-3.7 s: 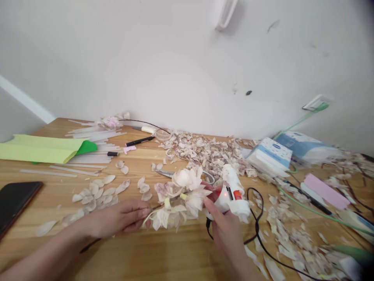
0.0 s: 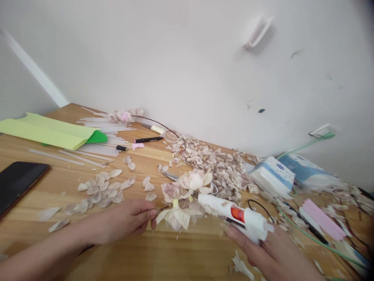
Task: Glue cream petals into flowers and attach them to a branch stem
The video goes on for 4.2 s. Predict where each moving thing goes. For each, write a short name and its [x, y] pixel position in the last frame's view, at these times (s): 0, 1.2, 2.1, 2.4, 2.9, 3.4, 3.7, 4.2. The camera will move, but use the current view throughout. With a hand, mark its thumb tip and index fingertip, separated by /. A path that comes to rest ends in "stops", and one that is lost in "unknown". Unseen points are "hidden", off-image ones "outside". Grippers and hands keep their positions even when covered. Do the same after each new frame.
white hot glue gun: [234, 215] [229, 222] [225, 221] [222, 220] [238, 222] [233, 216] stops
right hand: [227, 224]/[230, 239] [221, 230]/[226, 241] [219, 229]/[222, 236] [217, 230]/[224, 240] [231, 231]/[236, 243] [228, 225]/[243, 248] [229, 223]/[238, 242] [228, 223]/[232, 234]

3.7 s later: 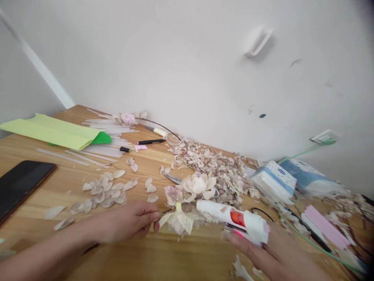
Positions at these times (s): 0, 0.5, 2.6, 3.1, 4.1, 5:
white hot glue gun: [234, 219] [234, 220] hidden [237, 217] [235, 215] [300, 222]
right hand: [231, 226]/[239, 245] [230, 226]/[233, 237] unknown

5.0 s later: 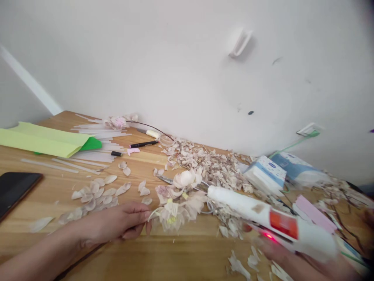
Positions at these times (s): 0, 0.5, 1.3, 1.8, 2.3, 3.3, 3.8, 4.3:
branch with cream flowers: [178, 200] [176, 195] [179, 199] [150, 173] hidden [162, 164] [164, 162] [156, 130]
white hot glue gun: [278, 214] [321, 215] [275, 189] [232, 201] [190, 215] [196, 218] stops
left hand: [156, 212]/[149, 232] [156, 212]/[150, 228] [152, 215]/[144, 232] [131, 198]/[112, 217] unknown

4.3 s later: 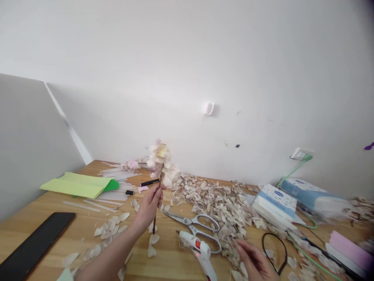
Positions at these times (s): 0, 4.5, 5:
branch with cream flowers: [161, 170] [190, 160] [175, 175]
left hand: [165, 189]/[165, 189] [174, 169]/[174, 170] [163, 196]/[161, 203]

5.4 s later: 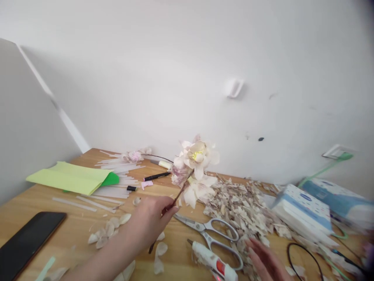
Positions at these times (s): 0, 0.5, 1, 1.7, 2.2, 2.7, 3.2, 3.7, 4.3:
branch with cream flowers: [192, 173] [197, 178] [197, 181] [197, 182] [196, 182] [194, 178] [196, 179] [196, 178] [186, 172]
left hand: [177, 207]/[169, 220] [185, 221]/[180, 230] [184, 223]/[181, 234] [185, 224]/[181, 237] [186, 225]/[181, 236] [187, 224]/[183, 236] [184, 232]/[184, 243] [194, 238]/[189, 247] [192, 217]/[187, 225]

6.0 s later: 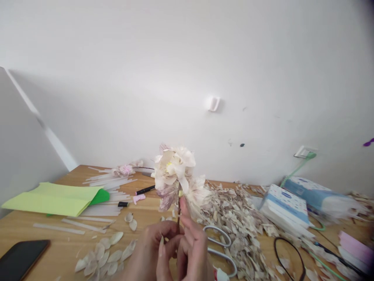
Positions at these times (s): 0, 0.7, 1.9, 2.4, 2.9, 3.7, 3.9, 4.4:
branch with cream flowers: [178, 184] [179, 184] [175, 180] [184, 188] [189, 195] [193, 200] stops
white hot glue gun: [220, 274] [220, 274] [220, 274] [239, 252] [258, 230] [249, 207] [249, 207] [253, 207]
left hand: [178, 246]/[181, 254] [179, 232]/[173, 250] [180, 229]/[173, 238] [188, 247]/[176, 252] [188, 256]/[175, 257] [190, 262]/[175, 261] [191, 259]/[176, 260] [190, 261]/[175, 263]
right hand: [167, 240]/[182, 215] [173, 228]/[187, 201] [235, 230]/[231, 231] unknown

